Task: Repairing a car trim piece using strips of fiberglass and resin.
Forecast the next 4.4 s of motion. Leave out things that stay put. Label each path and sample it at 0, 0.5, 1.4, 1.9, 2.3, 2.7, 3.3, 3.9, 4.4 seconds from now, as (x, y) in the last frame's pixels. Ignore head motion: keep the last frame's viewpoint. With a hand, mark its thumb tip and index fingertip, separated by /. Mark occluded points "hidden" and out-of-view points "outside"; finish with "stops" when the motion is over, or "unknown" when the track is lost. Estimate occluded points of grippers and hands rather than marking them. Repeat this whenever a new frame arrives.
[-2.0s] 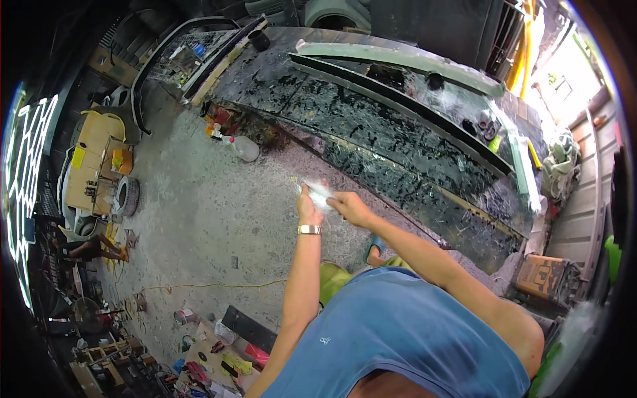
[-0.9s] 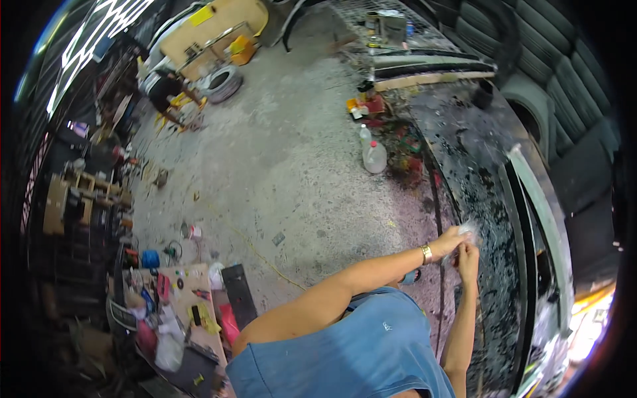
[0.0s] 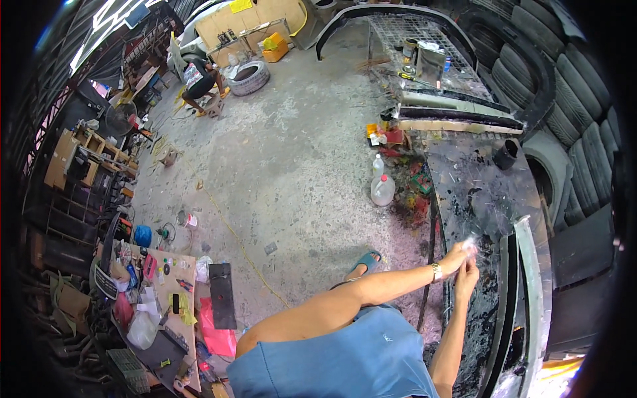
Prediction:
white fiberglass strand bundle: (469, 246) (448, 201) (470, 215) (471, 259) (479, 266) (478, 263) (476, 244) (472, 247) (477, 242)
left hand: (474, 245)/(476, 248) (447, 183)/(454, 190) (473, 197)/(474, 210) (479, 243)/(480, 257) (487, 245)/(486, 262) (485, 241)/(482, 253) (481, 221)/(483, 229) (482, 236)/(478, 245) (479, 235)/(479, 235)
right hand: (463, 258)/(462, 259) (460, 245)/(456, 253) (483, 254)/(478, 253) (464, 266)/(460, 267) (476, 279)/(471, 282) (478, 285)/(473, 291) (469, 268)/(468, 274) (468, 258)/(468, 264) (474, 255)/(474, 255)

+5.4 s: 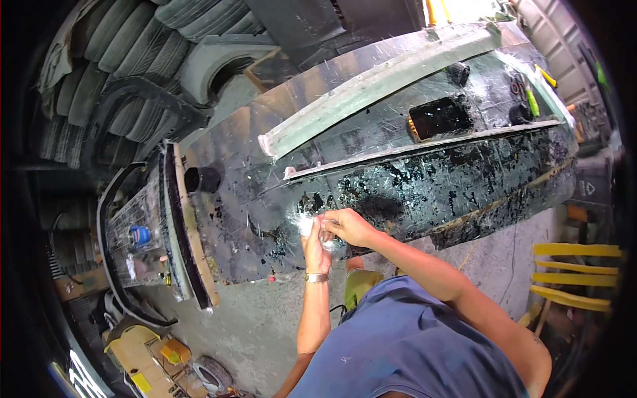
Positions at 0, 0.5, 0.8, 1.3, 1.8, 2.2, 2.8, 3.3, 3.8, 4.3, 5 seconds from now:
white fiberglass strand bundle: (309, 226) (298, 220) (310, 218) (302, 195) (306, 200) (308, 204) (304, 203) (300, 201) (289, 215) (267, 219) (288, 224)
left hand: (310, 218)/(321, 219) (308, 218)/(306, 203) (314, 218)/(316, 220) (305, 196)/(308, 195) (301, 207)/(307, 196) (302, 200)/(307, 190) (304, 197)/(306, 190) (295, 205)/(296, 190) (275, 201)/(287, 198) (245, 210)/(257, 209) (276, 210)/(282, 216)
right hand: (323, 224)/(323, 228) (329, 214)/(332, 212) (323, 218)/(324, 212) (311, 192)/(312, 194) (315, 175)/(315, 180) (325, 187)/(326, 179) (323, 193)/(318, 172) (355, 209)/(354, 195) (300, 218)/(302, 217) (319, 215)/(320, 219) (297, 233)/(301, 230)

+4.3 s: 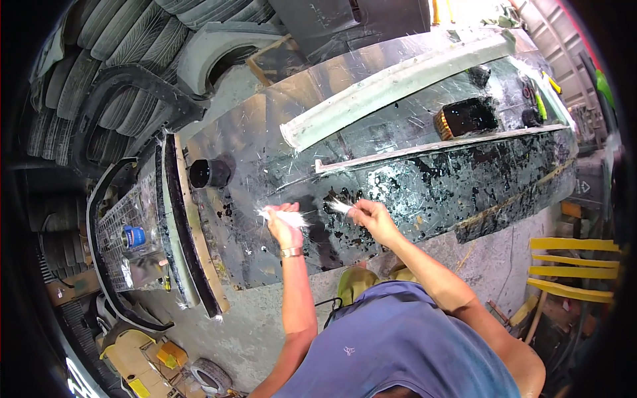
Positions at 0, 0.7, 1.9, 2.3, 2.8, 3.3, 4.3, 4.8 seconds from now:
white fiberglass strand bundle: (287, 217) (314, 222) (397, 261) (387, 240) (362, 226) (353, 208) (355, 214) (360, 211)
left hand: (262, 208)/(275, 206) (298, 207)/(306, 213) (407, 260)/(410, 245) (398, 243)/(397, 243) (370, 227)/(369, 231) (360, 208)/(359, 214) (353, 217)/(352, 217) (360, 213)/(356, 216)
right hand: (351, 212)/(352, 216) (327, 231)/(330, 228) (417, 261)/(416, 255) (404, 244)/(406, 237) (377, 223)/(378, 224) (367, 206)/(367, 206) (362, 209)/(365, 212) (369, 208)/(370, 210)

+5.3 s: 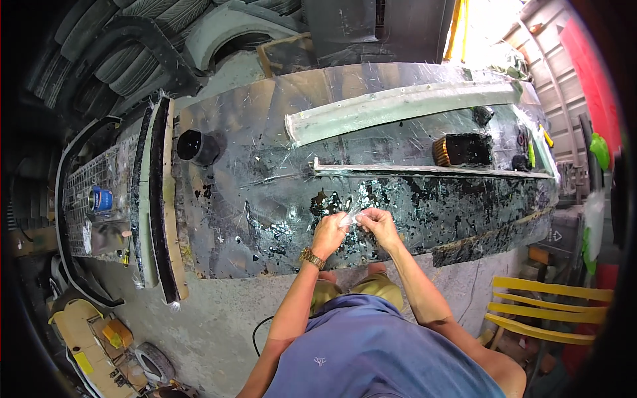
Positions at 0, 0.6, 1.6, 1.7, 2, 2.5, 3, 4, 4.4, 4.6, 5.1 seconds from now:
white fiberglass strand bundle: (345, 220) (315, 208) (349, 192) (348, 192) (340, 195) (322, 215) (312, 213) (321, 202) (352, 216) (336, 214) (345, 217)
left hand: (346, 225)/(345, 222) (318, 210)/(317, 193) (338, 192)/(345, 183) (337, 192)/(344, 183) (327, 199)/(336, 185) (307, 198)/(328, 195) (277, 193)/(290, 200) (326, 199)/(332, 197) (342, 198)/(358, 205) (330, 198)/(338, 204) (333, 201)/(346, 202)
right hand: (359, 217)/(358, 218) (358, 188)/(357, 191) (359, 190)/(356, 172) (359, 191)/(357, 173) (368, 199)/(368, 182) (335, 225)/(336, 225) (345, 234)/(349, 237) (364, 228)/(365, 233) (368, 222)/(369, 226) (359, 228)/(361, 228) (365, 224)/(365, 224)

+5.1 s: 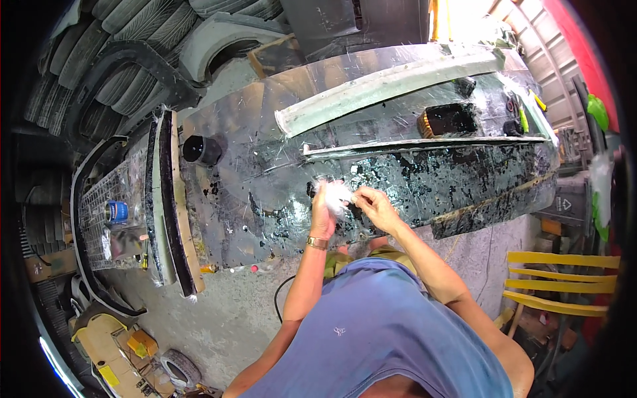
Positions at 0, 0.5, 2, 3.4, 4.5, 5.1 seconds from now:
white fiberglass strand bundle: (336, 195) (296, 200) (351, 176) (330, 187) (330, 184) (356, 187)
left hand: (324, 182)/(337, 182) (298, 187)/(303, 184) (344, 176)/(347, 169) (324, 169)/(334, 169) (320, 168)/(331, 174) (360, 188)/(361, 186)
right hand: (355, 199)/(356, 199) (367, 204)/(368, 206) (366, 157)/(364, 156) (368, 189)/(365, 181) (345, 193)/(345, 194) (374, 188)/(373, 184)

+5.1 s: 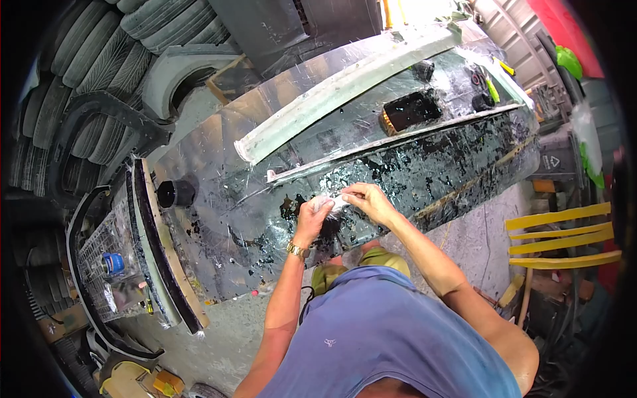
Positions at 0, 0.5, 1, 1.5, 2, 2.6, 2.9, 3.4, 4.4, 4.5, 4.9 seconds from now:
white fiberglass strand bundle: (326, 202) (330, 201) (329, 202) (321, 202) (328, 212) (318, 201) (326, 199) (337, 185) (308, 200) (314, 204) (312, 210)
left hand: (331, 203)/(332, 199) (337, 201)/(335, 194) (338, 203)/(335, 192) (330, 204)/(330, 207) (333, 210)/(334, 208) (319, 200)/(318, 201) (315, 201)/(321, 192) (327, 187)/(330, 183) (304, 191)/(314, 189) (299, 189)/(314, 185) (293, 195)/(311, 194)
right hand: (344, 201)/(342, 196) (342, 199)/(340, 197) (342, 201)/(340, 197) (342, 203)/(337, 189) (347, 207)/(345, 206) (340, 189)/(340, 192) (337, 163)/(336, 166) (349, 168)/(346, 161) (353, 201)/(350, 192) (333, 208)/(328, 203) (326, 220)/(329, 218)

